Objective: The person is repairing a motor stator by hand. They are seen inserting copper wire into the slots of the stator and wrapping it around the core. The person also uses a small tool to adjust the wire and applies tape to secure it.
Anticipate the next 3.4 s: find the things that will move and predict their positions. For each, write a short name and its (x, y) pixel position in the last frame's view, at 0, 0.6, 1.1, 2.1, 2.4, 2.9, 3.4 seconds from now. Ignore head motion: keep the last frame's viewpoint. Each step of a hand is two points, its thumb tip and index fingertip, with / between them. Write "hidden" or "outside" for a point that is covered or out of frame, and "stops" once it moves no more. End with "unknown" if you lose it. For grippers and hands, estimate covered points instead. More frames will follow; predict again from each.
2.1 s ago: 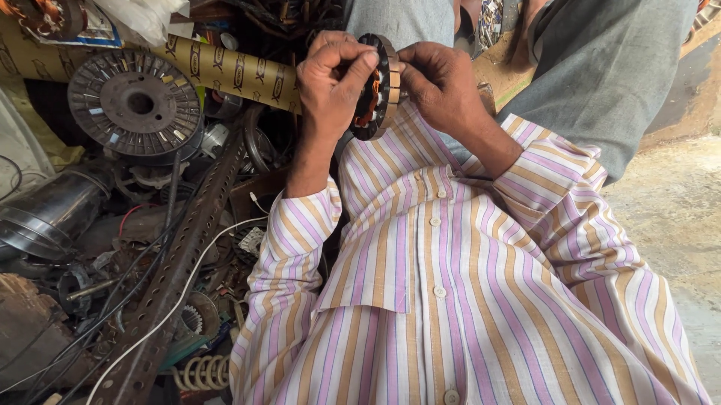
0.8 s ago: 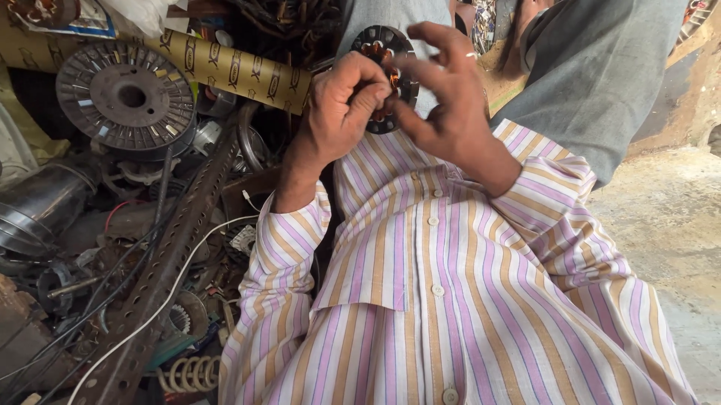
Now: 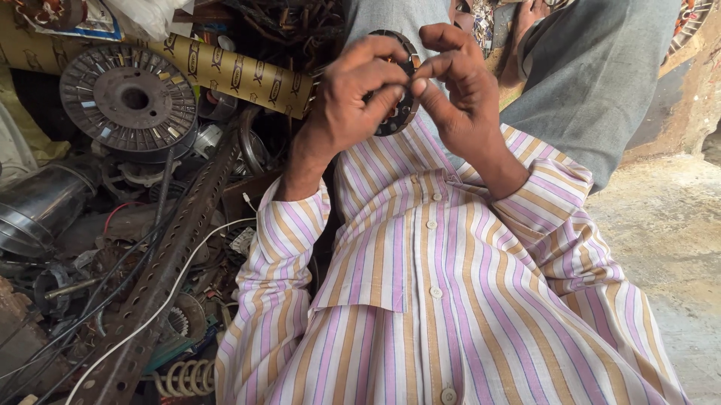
left hand: (399, 82)/(401, 75) (392, 85)/(389, 83) (364, 81)/(356, 77) (383, 76)/(375, 74) (385, 77)/(375, 75) (378, 73)/(381, 64) (361, 58)/(358, 22)
right hand: (414, 90)/(416, 82) (407, 92)/(414, 83) (410, 96)/(408, 74) (414, 88)/(409, 79) (415, 71)/(408, 76) (420, 73)/(428, 75) (445, 53)/(451, 33)

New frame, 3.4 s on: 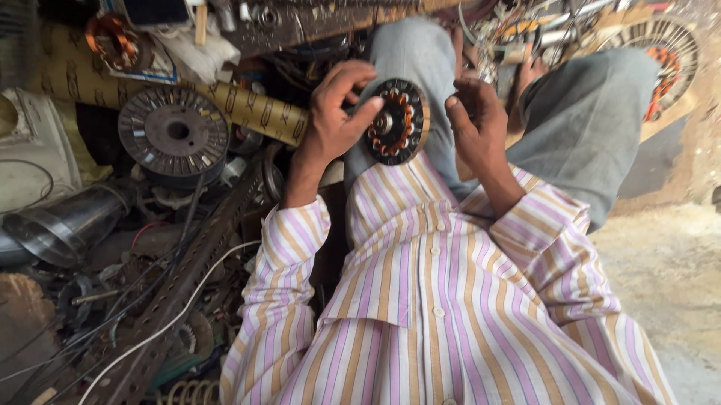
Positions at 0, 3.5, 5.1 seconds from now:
left hand: (376, 103)/(375, 74) (434, 2)/(444, 3) unknown

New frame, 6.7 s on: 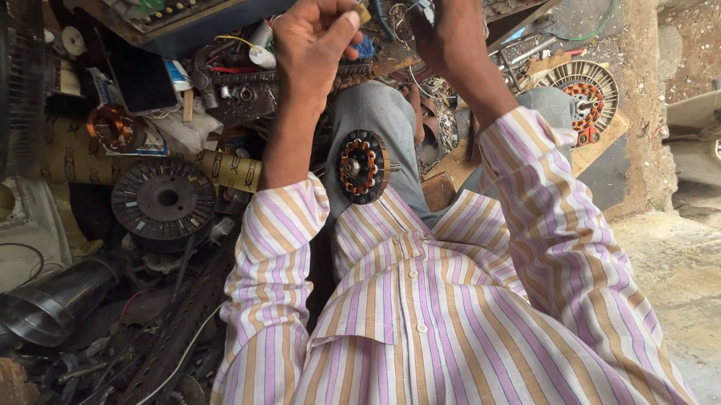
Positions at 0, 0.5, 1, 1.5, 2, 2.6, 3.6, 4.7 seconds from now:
small yellow piece of tape: (363, 15) (388, 103) (385, 122) (381, 132) (381, 136) (387, 146) (376, 153) hidden
left hand: (353, 14)/(356, 8) (379, 102)/(381, 96) (376, 117)/(373, 112) (381, 150)/(384, 138) (375, 143)/(376, 138) (381, 150)/(379, 145) (369, 147)/(371, 148) (374, 152)/(370, 151)
right hand: (396, 6)/outside (395, 102)/(391, 96) (389, 121)/(389, 119) (393, 131)/(388, 129) (393, 139)/(388, 133) (393, 149)/(394, 146) (395, 156)/(382, 144) (394, 160)/(386, 158)

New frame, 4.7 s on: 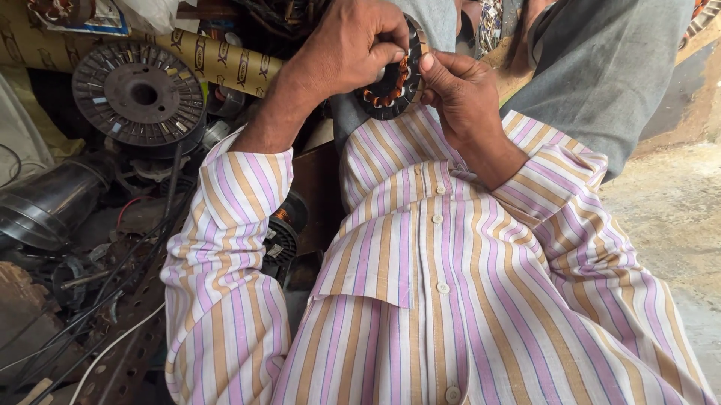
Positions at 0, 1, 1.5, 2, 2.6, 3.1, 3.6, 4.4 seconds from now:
black motor stator with copper windings and shaft: (393, 68) (375, 75) (445, 129) (456, 141) (458, 144) (452, 171) (456, 149) (382, 28)
left hand: (402, 47)/(397, 45) (403, 127)/(374, 10) (461, 205)/(414, 108) (455, 148)/(448, 140) (439, 180)/(432, 151) (431, 205)/(433, 173) (397, 130)/(402, 73) (395, 79)/outside
right hand: (427, 60)/(416, 58) (452, 42)/(448, 34) (501, 91)/(474, 78) (479, 111)/(465, 108) (485, 118)/(467, 111) (483, 134)/(457, 132) (519, 91)/(484, 87) (397, 70)/(409, 31)

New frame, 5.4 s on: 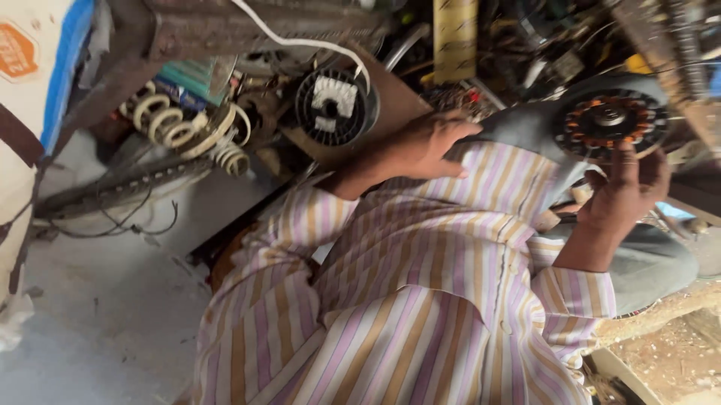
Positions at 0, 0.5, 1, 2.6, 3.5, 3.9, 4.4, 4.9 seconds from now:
small grey strip of insulation paper: hidden hidden hidden hidden (558, 168) (529, 148) (526, 141) (564, 140)
left hand: (466, 173)/(481, 125) (370, 144)/(356, 60) outside unknown
right hand: (631, 143)/(650, 135) (664, 112)/(662, 102) (668, 123)/(651, 109) (694, 198)/(670, 155) (549, 180)/(554, 173) (528, 158)/(539, 152) (533, 152)/(539, 146) (558, 154)/(572, 151)

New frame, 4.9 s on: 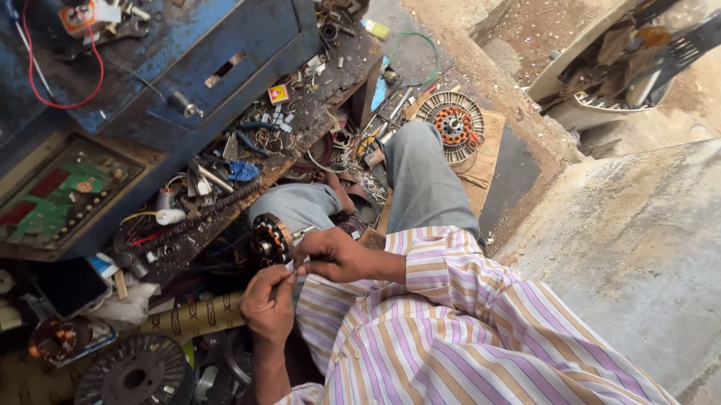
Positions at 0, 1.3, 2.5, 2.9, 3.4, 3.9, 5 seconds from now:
black motor stator with copper windings and shaft: (272, 241) (282, 242) (269, 238) (269, 238) (269, 238) (269, 238) (286, 248)
small grey strip of insulation paper: (291, 267) hidden (332, 247) (332, 251) (306, 248) (307, 246) hidden
left hand: (289, 271)/(286, 268) (282, 229)/(279, 224) (327, 254)/(317, 246) (312, 254)/(310, 245) (307, 263)/(299, 256) (309, 269)/(306, 263) (280, 233)/(278, 229)
right hand: (301, 270)/(298, 262) (303, 263)/(296, 227) (323, 219)/(304, 226) (323, 229)/(305, 235) (317, 256)/(314, 249) (320, 251)/(320, 246) (301, 253)/(294, 232)

